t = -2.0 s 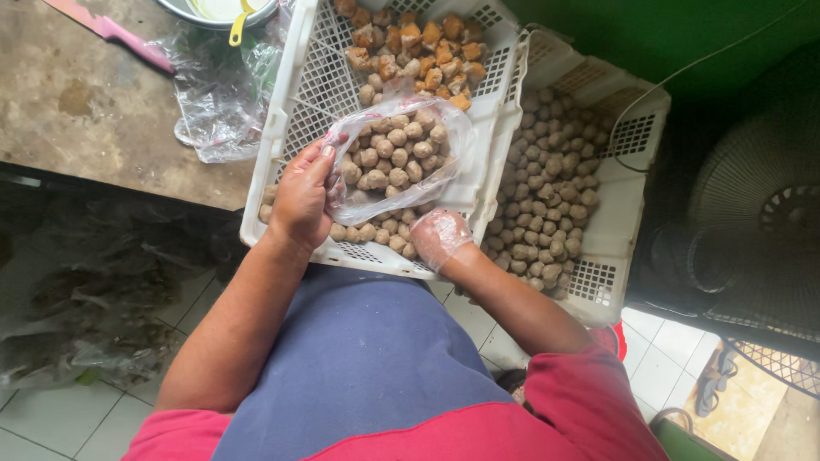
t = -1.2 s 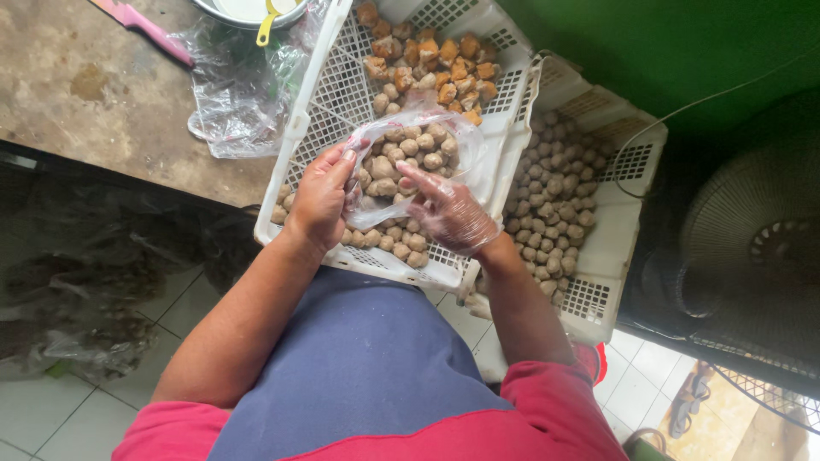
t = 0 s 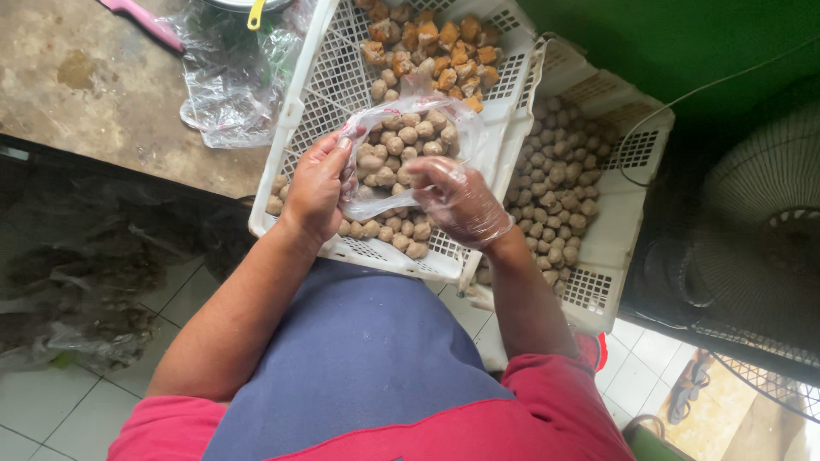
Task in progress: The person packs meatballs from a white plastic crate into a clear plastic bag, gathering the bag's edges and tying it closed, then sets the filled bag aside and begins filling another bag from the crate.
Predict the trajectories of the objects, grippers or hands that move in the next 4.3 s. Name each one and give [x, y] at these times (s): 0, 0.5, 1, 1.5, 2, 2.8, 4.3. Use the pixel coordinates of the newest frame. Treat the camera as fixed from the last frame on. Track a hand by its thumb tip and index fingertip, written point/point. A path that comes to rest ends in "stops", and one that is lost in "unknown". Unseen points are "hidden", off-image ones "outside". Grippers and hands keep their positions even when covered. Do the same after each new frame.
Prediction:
right hand: [410, 200]/[405, 178] [424, 250]/[420, 241] [439, 214]/[439, 212] [419, 246]/[423, 228] [409, 223]/[396, 206] [416, 226]/[407, 215] [425, 237]/[423, 229]

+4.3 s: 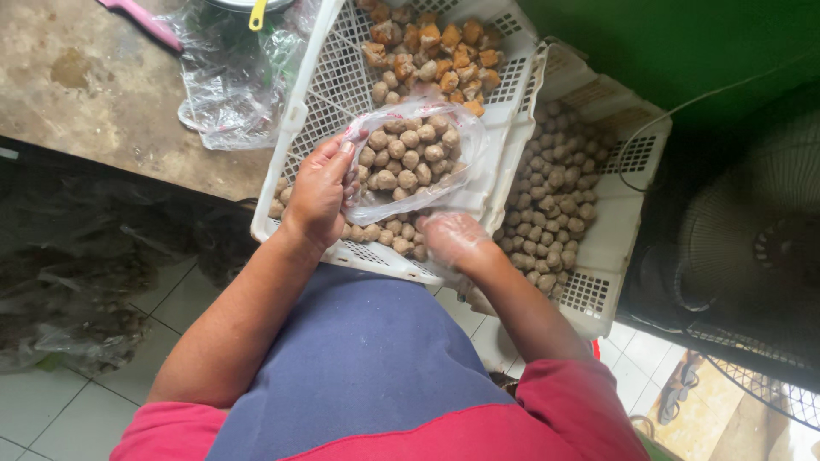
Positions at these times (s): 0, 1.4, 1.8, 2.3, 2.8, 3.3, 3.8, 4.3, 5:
clear plastic bag of meatballs: [410, 155] [407, 136] [406, 130] [407, 134] [409, 132] [407, 129] [403, 130] [406, 132] [408, 135]
left hand: [350, 146]/[367, 135] [352, 97]/[371, 90] [353, 97]/[371, 88] [355, 96]/[376, 88] [362, 96]/[381, 91] [366, 84]/[383, 87] [368, 96]/[388, 93] [359, 93]/[378, 91] [365, 104]/[377, 99]
right hand: [425, 240]/[423, 231] [423, 257]/[415, 247] [405, 196]/[404, 178] [383, 218]/[382, 211] [413, 216]/[400, 192] [366, 212]/[356, 199] [414, 178]/[409, 151] [288, 189]/[281, 175] [419, 193]/[410, 160]

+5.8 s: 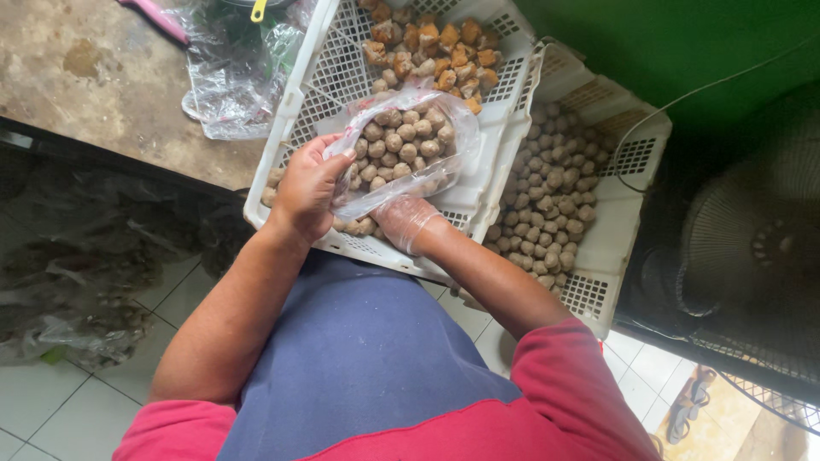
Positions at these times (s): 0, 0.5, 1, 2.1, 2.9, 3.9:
left hand: [350, 151]/[354, 137] [341, 147]/[352, 140] [346, 146]/[357, 140] [351, 143]/[370, 137] [342, 147]/[357, 138] [332, 139]/[347, 126]
right hand: [382, 220]/[365, 208] [399, 204]/[387, 164] [392, 230]/[378, 219] [376, 234]/[369, 206] [409, 219]/[402, 200] [370, 185]/[360, 146]

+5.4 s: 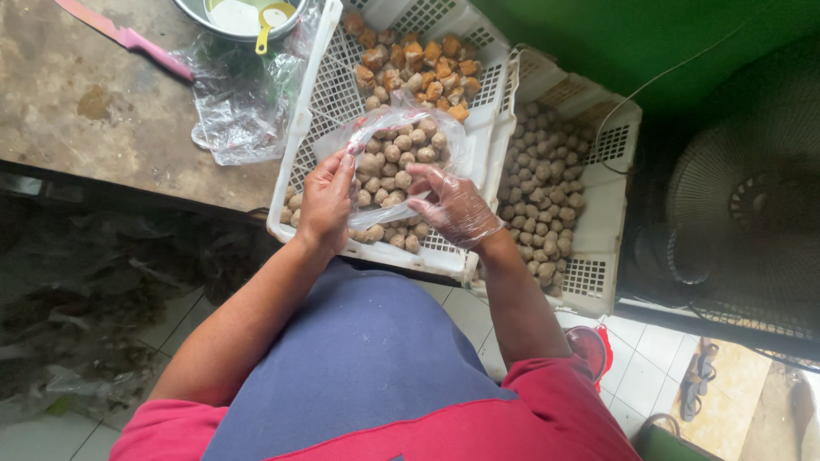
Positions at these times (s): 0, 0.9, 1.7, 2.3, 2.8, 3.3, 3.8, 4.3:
left hand: [353, 155]/[366, 144] [347, 161]/[359, 151] [358, 168]/[373, 155] [354, 163]/[366, 151] [338, 163]/[348, 149] [340, 159]/[352, 146] [345, 158]/[354, 141] [364, 171]/[356, 143]
right hand: [406, 202]/[405, 167] [411, 253]/[394, 247] [411, 227]/[410, 226] [417, 220]/[412, 202] [374, 237]/[364, 235] [419, 206]/[405, 175] [368, 225]/[356, 218] [402, 245]/[394, 230]

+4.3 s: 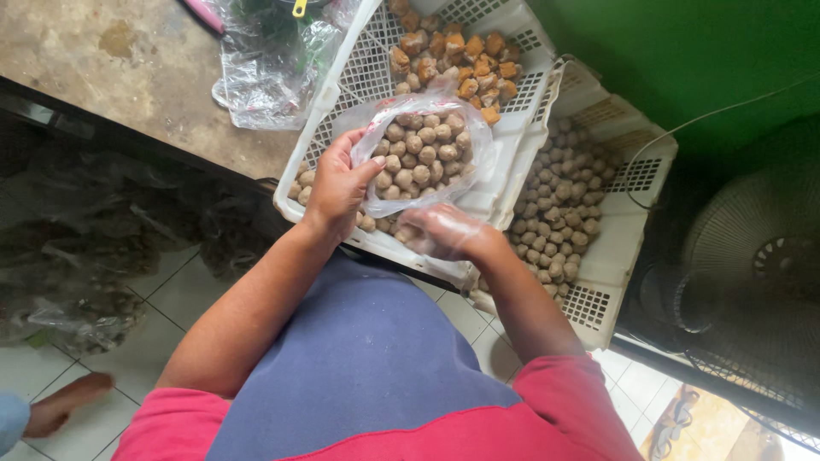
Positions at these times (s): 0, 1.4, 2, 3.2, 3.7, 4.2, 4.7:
left hand: [384, 159]/[380, 129] [358, 143]/[369, 139] [375, 138]/[384, 127] [362, 139]/[375, 130] stops
right hand: [408, 242]/[403, 225] [424, 259]/[413, 243] [399, 235]/[378, 225] [375, 237]/[363, 223] [415, 239]/[411, 231] stops

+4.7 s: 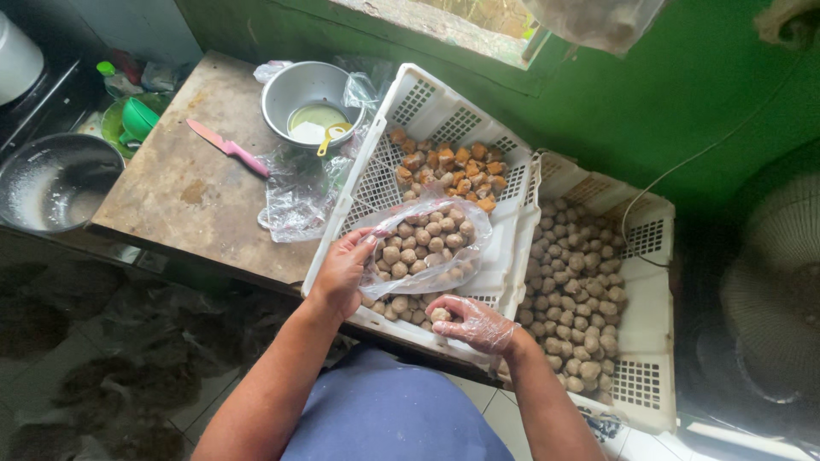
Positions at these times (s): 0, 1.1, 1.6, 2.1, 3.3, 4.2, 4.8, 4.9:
left hand: [377, 235]/[388, 230] [380, 234]/[390, 224] [400, 255]/[392, 226] [384, 258]/[383, 225] [378, 231]/[391, 226] [381, 236]/[393, 232] stops
right hand: [434, 330]/[430, 318] [440, 285]/[437, 269] [447, 323]/[442, 319] [445, 322]/[439, 321] [409, 318]/[395, 309] [435, 281]/[427, 261] [385, 306]/[374, 298] [381, 302]/[371, 292]

